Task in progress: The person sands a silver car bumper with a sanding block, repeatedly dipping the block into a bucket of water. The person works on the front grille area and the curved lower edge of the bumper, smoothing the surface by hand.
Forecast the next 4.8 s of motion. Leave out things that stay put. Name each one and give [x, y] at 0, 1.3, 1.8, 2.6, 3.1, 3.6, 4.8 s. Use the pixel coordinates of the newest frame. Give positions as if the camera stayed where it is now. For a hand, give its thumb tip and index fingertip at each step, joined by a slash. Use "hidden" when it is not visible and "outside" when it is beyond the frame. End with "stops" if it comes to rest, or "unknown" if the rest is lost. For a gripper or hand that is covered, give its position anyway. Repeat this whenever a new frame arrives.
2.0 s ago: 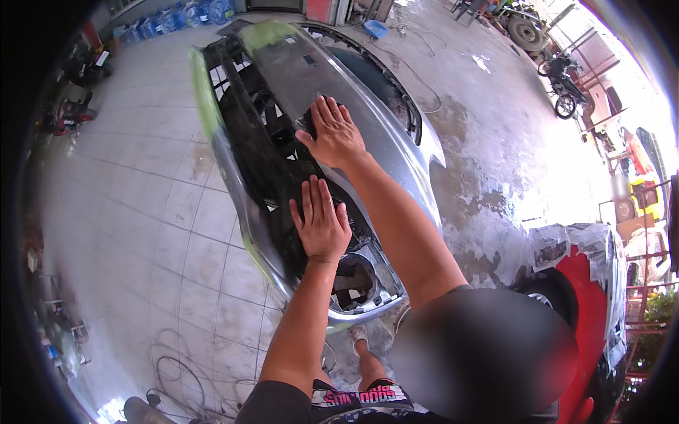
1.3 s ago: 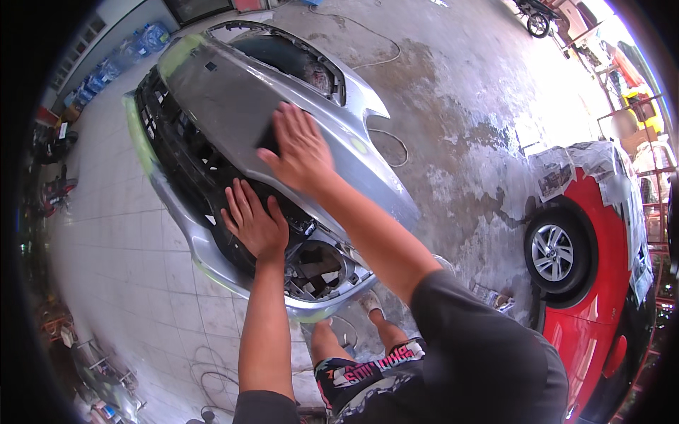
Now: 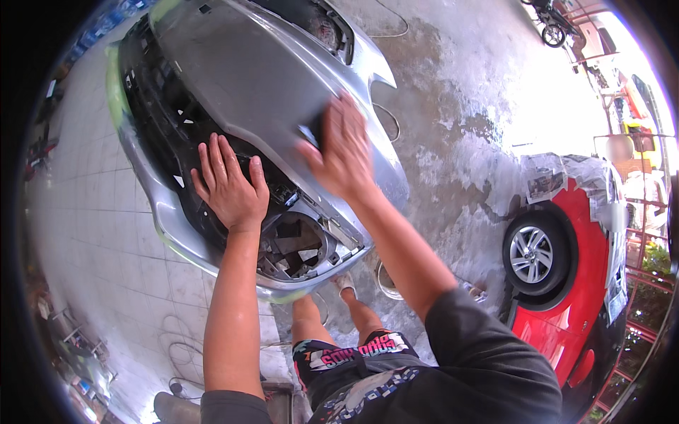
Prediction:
small black sanding block: [320, 127] [308, 113] [243, 28] [301, 97] [239, 89] [211, 36] [207, 40]
left hand: [253, 156]/[221, 135] [271, 159]/[240, 137] [277, 153]/[249, 129] [282, 154]/[253, 131] [274, 154]/[247, 132] [281, 150]/[252, 125] [287, 147]/[257, 122]
right hand: [299, 145]/[336, 98] [297, 134]/[309, 80] [227, 41]/[242, 8] [314, 154]/[287, 105] [246, 108]/[217, 70] [200, 50]/[200, 27] [210, 48]/[194, 41]

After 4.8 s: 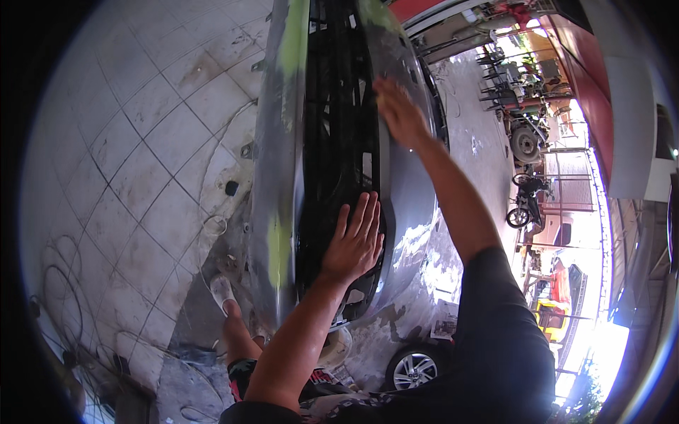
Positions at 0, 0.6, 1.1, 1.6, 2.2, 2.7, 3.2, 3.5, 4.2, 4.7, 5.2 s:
small black sanding block: [384, 98] [386, 104] [386, 76] [385, 67] [384, 99] [381, 178] [387, 209] [389, 205] [377, 240] [375, 240] [383, 221]
left hand: [380, 236]/[374, 202] [379, 239]/[375, 207] [382, 243]/[380, 211] [381, 240]/[386, 208] [376, 232]/[385, 203] [363, 223]/[374, 197] [366, 221]/[376, 198] [370, 219]/[379, 197] [359, 219]/[367, 198] stops
right hand: [379, 106]/[376, 84] [386, 110]/[377, 92] [386, 81]/[377, 66] [386, 75]/[374, 61] [385, 113]/[374, 94] [386, 196]/[374, 179] [396, 213]/[377, 206] [398, 210]/[380, 202] [361, 260]/[368, 232] [367, 254]/[366, 242] [370, 241]/[375, 213]

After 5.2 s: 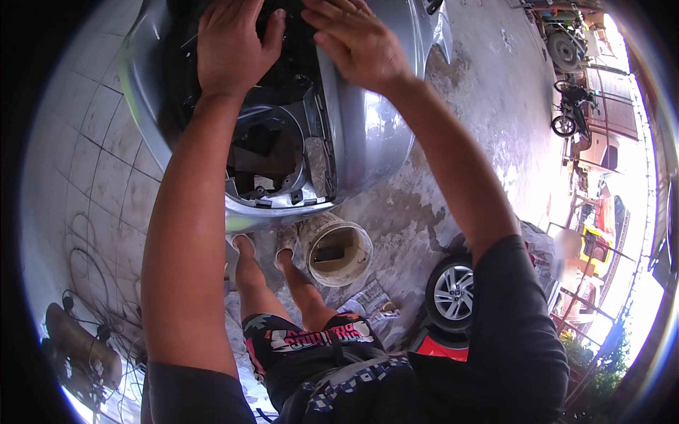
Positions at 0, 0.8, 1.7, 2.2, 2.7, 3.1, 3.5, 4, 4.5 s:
small black sanding block: [327, 15] [361, 176] [336, 53] [332, 60] [343, 51] [366, 204] [367, 235] [321, 264] [313, 246]
left hand: [276, 13]/outside [298, 13]/outside [280, 8]/outside [281, 4]/outside [276, 4]/outside outside [337, 147]/[360, 123] [323, 263]/[321, 254] [313, 244]/[317, 238]
right hand: [314, 47]/[309, 7] [338, 198]/[357, 152] [300, 71]/[353, 19] [300, 76]/[359, 38] [300, 70]/[356, 38] [360, 205]/[367, 195] [389, 239]/[376, 223] [343, 263]/[335, 257] [321, 245]/[323, 253]

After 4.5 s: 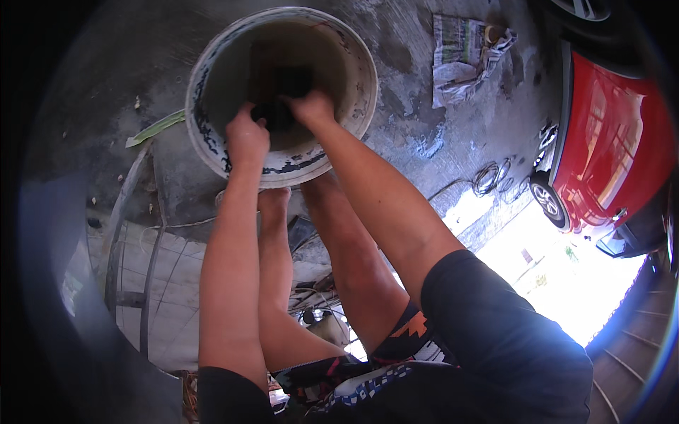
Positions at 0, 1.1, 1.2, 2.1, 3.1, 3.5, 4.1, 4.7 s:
black and yellow sanding block: [294, 81] [209, 104] [199, 110] [267, 93] hidden hidden hidden hidden
left hand: [263, 120]/[255, 106] [164, 115]/[142, 73] [144, 126]/[118, 77] [285, 150]/[225, 117] unknown
right hand: [277, 98]/[305, 88] [239, 59]/[188, 73] [220, 64]/[179, 77] [273, 84]/[277, 60] unknown

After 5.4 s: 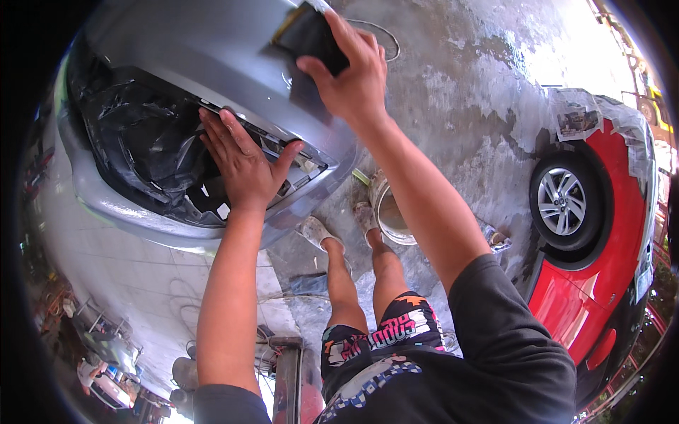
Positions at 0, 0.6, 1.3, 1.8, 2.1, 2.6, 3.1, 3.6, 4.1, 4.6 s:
black and yellow sanding block: [312, 42] [309, 64] [305, 62] [294, 47] [306, 49] [330, 73] [317, 51] [325, 63] [332, 76] [342, 31]
right hand: [301, 76]/[327, 28] [303, 88]/[301, 64] [298, 85]/[294, 60] [303, 79]/[307, 39] [298, 62]/[288, 34] [320, 91]/[313, 69] [312, 63]/[297, 43] [304, 62]/[294, 38] [324, 84]/[315, 60] [336, 44]/[329, 21]

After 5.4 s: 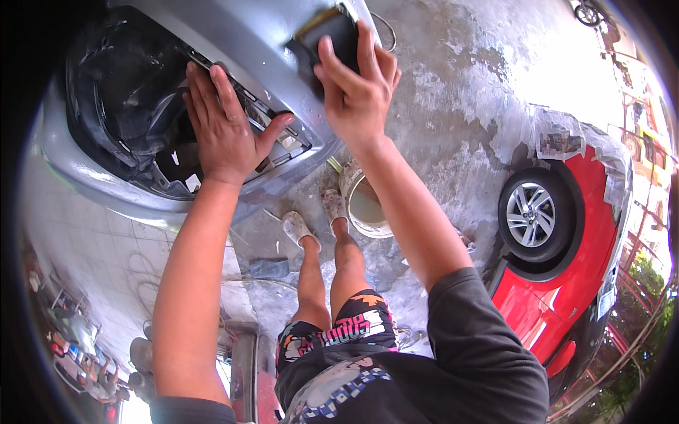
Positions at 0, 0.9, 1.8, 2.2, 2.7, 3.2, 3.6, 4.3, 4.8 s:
black and yellow sanding block: [329, 46] [319, 26] [347, 54] [330, 36] [325, 46] [321, 56] [320, 51] [314, 54] [317, 79]
left hand: [295, 116]/[215, 62] [299, 118]/[218, 63] [297, 118]/[216, 65] [298, 114]/[215, 61] [301, 113]/[220, 58] [295, 116]/[213, 64] [292, 116]/[213, 64] [290, 120]/[210, 68] [285, 122]/[204, 71]
right hand: [320, 67]/[315, 44] [313, 31]/[296, 9] [331, 73]/[322, 56] [330, 52]/[310, 36] [322, 4]/outside [312, 74]/[309, 51] [314, 74]/[306, 51] [309, 69]/[308, 41] [304, 101]/[302, 76]

